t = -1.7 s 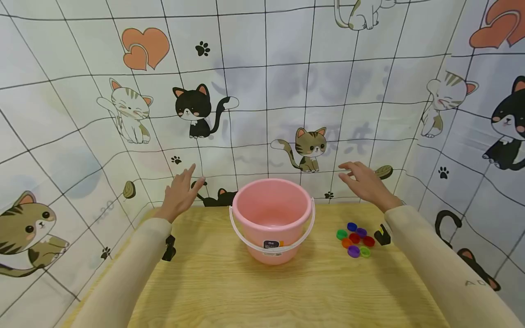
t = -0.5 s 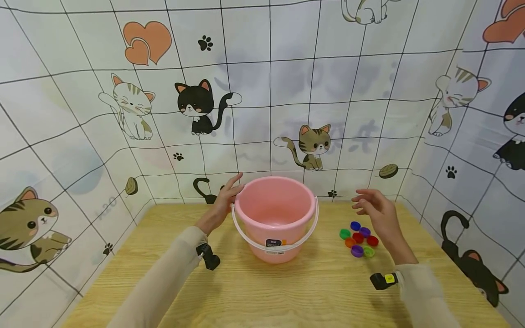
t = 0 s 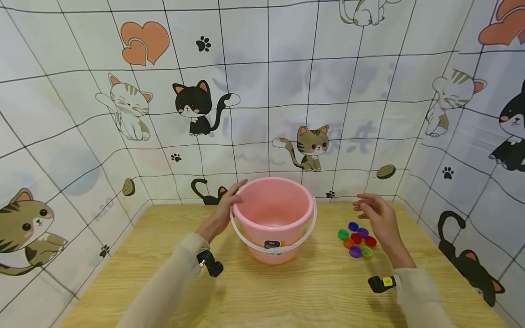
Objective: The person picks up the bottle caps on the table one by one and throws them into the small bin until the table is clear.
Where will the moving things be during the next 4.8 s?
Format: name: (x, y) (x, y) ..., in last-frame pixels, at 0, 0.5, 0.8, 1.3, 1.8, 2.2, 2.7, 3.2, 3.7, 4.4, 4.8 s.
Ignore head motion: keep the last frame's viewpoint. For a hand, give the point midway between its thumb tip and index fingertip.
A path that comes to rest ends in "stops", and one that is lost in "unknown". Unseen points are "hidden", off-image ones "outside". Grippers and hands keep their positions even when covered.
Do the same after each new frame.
pink plastic bucket with white handle: (273, 220) (273, 225) (276, 231) (282, 244) stops
red bottle cap: (370, 241) (370, 241) (370, 241) (370, 241) (370, 241) (370, 241) (370, 241) (369, 242) (372, 241) (376, 234) (375, 232)
left hand: (248, 190) (247, 195) (248, 200) (251, 210) (250, 213) stops
right hand: (363, 200) (373, 211) (373, 222) (372, 232) (373, 234) (373, 236) (372, 237) (374, 238) (378, 237) stops

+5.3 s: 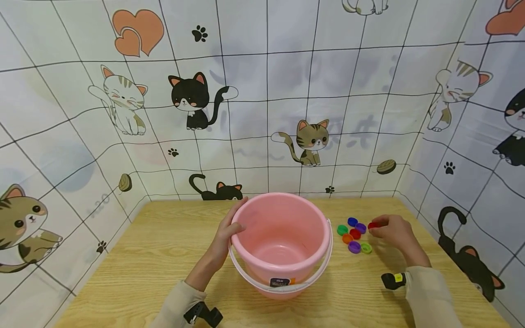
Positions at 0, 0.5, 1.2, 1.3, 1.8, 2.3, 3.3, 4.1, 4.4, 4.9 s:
red bottle cap: (374, 225) (371, 226) (367, 222) (366, 222) (363, 219) (360, 216) (357, 213) (353, 207) stops
right hand: (376, 226) (373, 228) (369, 225) (368, 224) (364, 220) (361, 218) (357, 214) (353, 207) stops

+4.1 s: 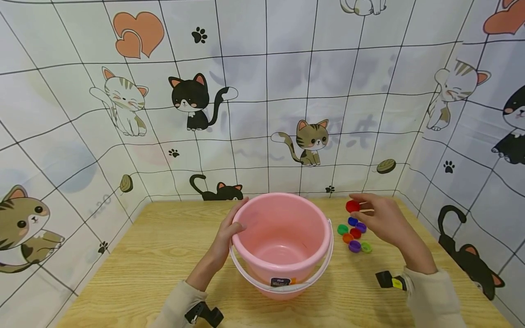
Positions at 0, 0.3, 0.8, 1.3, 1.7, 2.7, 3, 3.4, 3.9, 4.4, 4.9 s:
red bottle cap: (353, 206) (351, 205) (349, 204) (345, 204) (342, 204) (318, 201) (314, 200) (308, 199) (306, 197) (297, 197) (289, 193)
right hand: (353, 207) (352, 205) (350, 206) (347, 206) (343, 207) (319, 203) (314, 204) (308, 203) (305, 202) (297, 201) (290, 198)

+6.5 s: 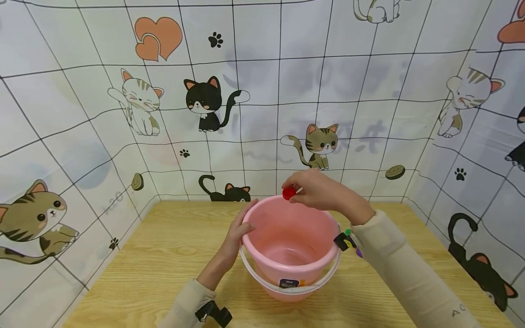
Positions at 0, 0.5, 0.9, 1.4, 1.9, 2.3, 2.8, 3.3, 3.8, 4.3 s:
red bottle cap: (290, 192) (290, 194) (289, 195) (289, 194) (290, 195) (290, 195) (288, 256) hidden hidden hidden
right hand: (290, 197) (290, 198) (290, 199) (291, 198) (291, 197) (291, 199) (293, 198) (306, 199) (331, 202) (341, 217)

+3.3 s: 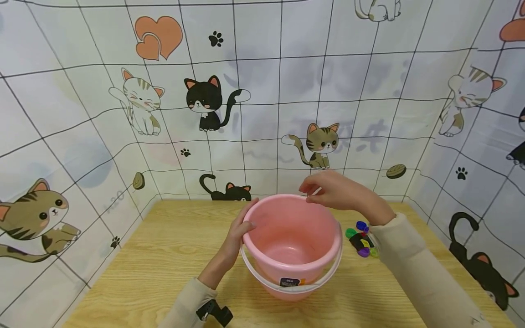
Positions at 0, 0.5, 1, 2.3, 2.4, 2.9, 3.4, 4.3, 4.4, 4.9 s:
right hand: (306, 198) (331, 202) (341, 216) (361, 236) (361, 237) (365, 241) (369, 246) stops

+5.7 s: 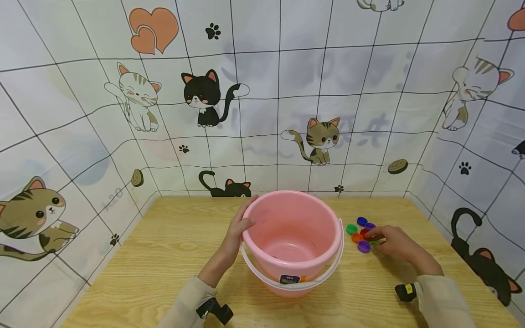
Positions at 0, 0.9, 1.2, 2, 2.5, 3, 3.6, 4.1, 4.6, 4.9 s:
lime green bottle cap: (375, 243) (375, 243) (375, 242) (374, 240) (373, 238) (372, 237) (370, 236) (372, 234) stops

